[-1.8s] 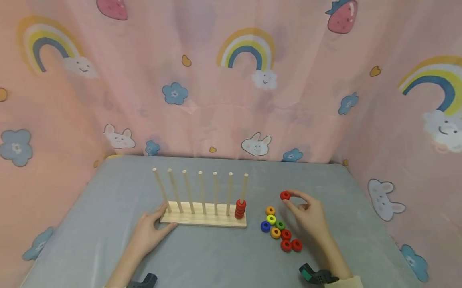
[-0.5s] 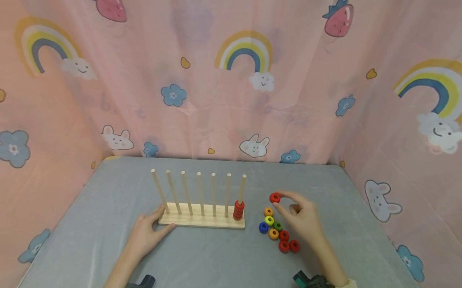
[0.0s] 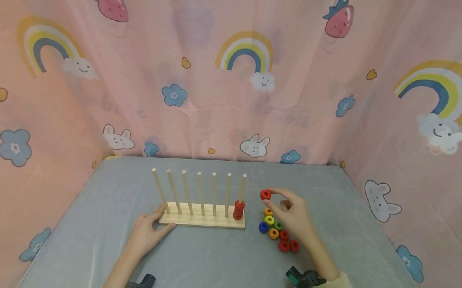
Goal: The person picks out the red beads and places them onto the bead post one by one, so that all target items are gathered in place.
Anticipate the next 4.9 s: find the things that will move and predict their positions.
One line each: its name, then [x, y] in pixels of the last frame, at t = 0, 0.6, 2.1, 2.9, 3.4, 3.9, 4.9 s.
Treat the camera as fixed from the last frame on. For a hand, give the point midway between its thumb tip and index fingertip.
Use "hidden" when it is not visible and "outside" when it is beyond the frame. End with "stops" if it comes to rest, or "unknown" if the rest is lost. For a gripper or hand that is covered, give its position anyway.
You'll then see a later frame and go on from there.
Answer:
red bead: [266, 194] [260, 183] [251, 172] [247, 173] [244, 175] stops
right hand: [271, 195] [265, 184] [257, 172] [252, 174] [250, 176] stops

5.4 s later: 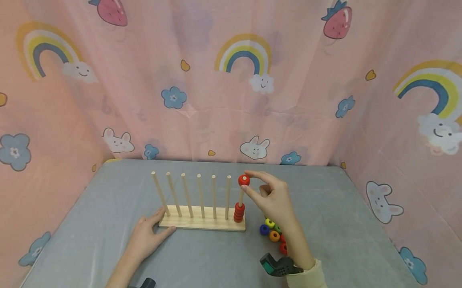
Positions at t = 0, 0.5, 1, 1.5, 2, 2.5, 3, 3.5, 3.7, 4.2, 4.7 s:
red bead: [244, 180] [240, 203] stops
right hand: [249, 181] [249, 181] [248, 181] [260, 182] [292, 200] [303, 221] [301, 227] [297, 236] [297, 240] [297, 246] [298, 247]

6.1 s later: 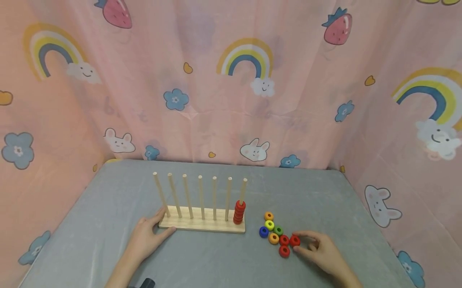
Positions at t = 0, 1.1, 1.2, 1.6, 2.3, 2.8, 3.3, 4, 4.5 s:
red bead: [295, 241] [281, 215] [279, 212] [271, 203] [259, 189] [256, 189] [253, 182] [248, 180] [246, 180]
right hand: [297, 240] [284, 216] [282, 212] [275, 204] [264, 190] [260, 190] [258, 183] [253, 181] [250, 182]

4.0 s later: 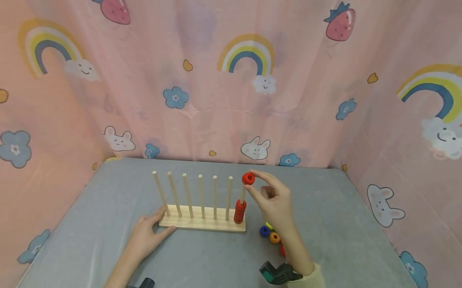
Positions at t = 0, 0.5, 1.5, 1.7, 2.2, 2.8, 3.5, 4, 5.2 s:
red bead: [248, 178] [246, 179] [245, 181] [246, 182] [245, 182] [242, 199] stops
right hand: [253, 180] [251, 180] [250, 182] [249, 182] [250, 183] [250, 183] [254, 183] [277, 195] [291, 233]

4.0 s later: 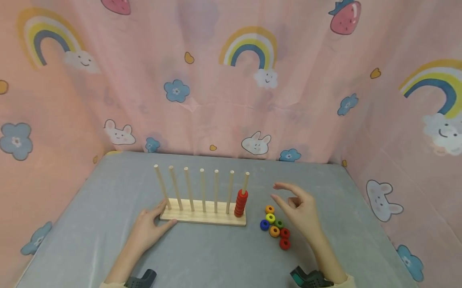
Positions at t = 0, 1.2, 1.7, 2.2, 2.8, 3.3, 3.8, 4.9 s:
red bead: [285, 244] [285, 244] [286, 244] [287, 242] [284, 235] [286, 232] [286, 231] [288, 219]
red bead: [285, 233] [285, 233] [285, 233] [285, 231] [280, 225] stops
green bead: [279, 224] [279, 224] [279, 224] [279, 223] [278, 216] stops
right hand: [278, 190] [291, 228] [288, 237] [288, 235] [288, 234] [288, 232] [289, 231] [291, 220]

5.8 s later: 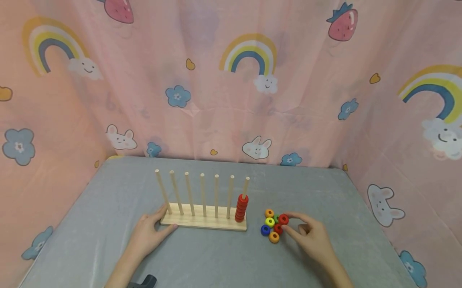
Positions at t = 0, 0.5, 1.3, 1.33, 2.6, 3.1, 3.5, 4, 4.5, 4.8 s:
red bead: [283, 219] [281, 213] [273, 203] [273, 203] [259, 186] [256, 179] [251, 176] [247, 178] stops
right hand: [288, 220] [286, 214] [278, 204] [278, 204] [265, 187] [262, 181] [258, 178] [253, 180] stops

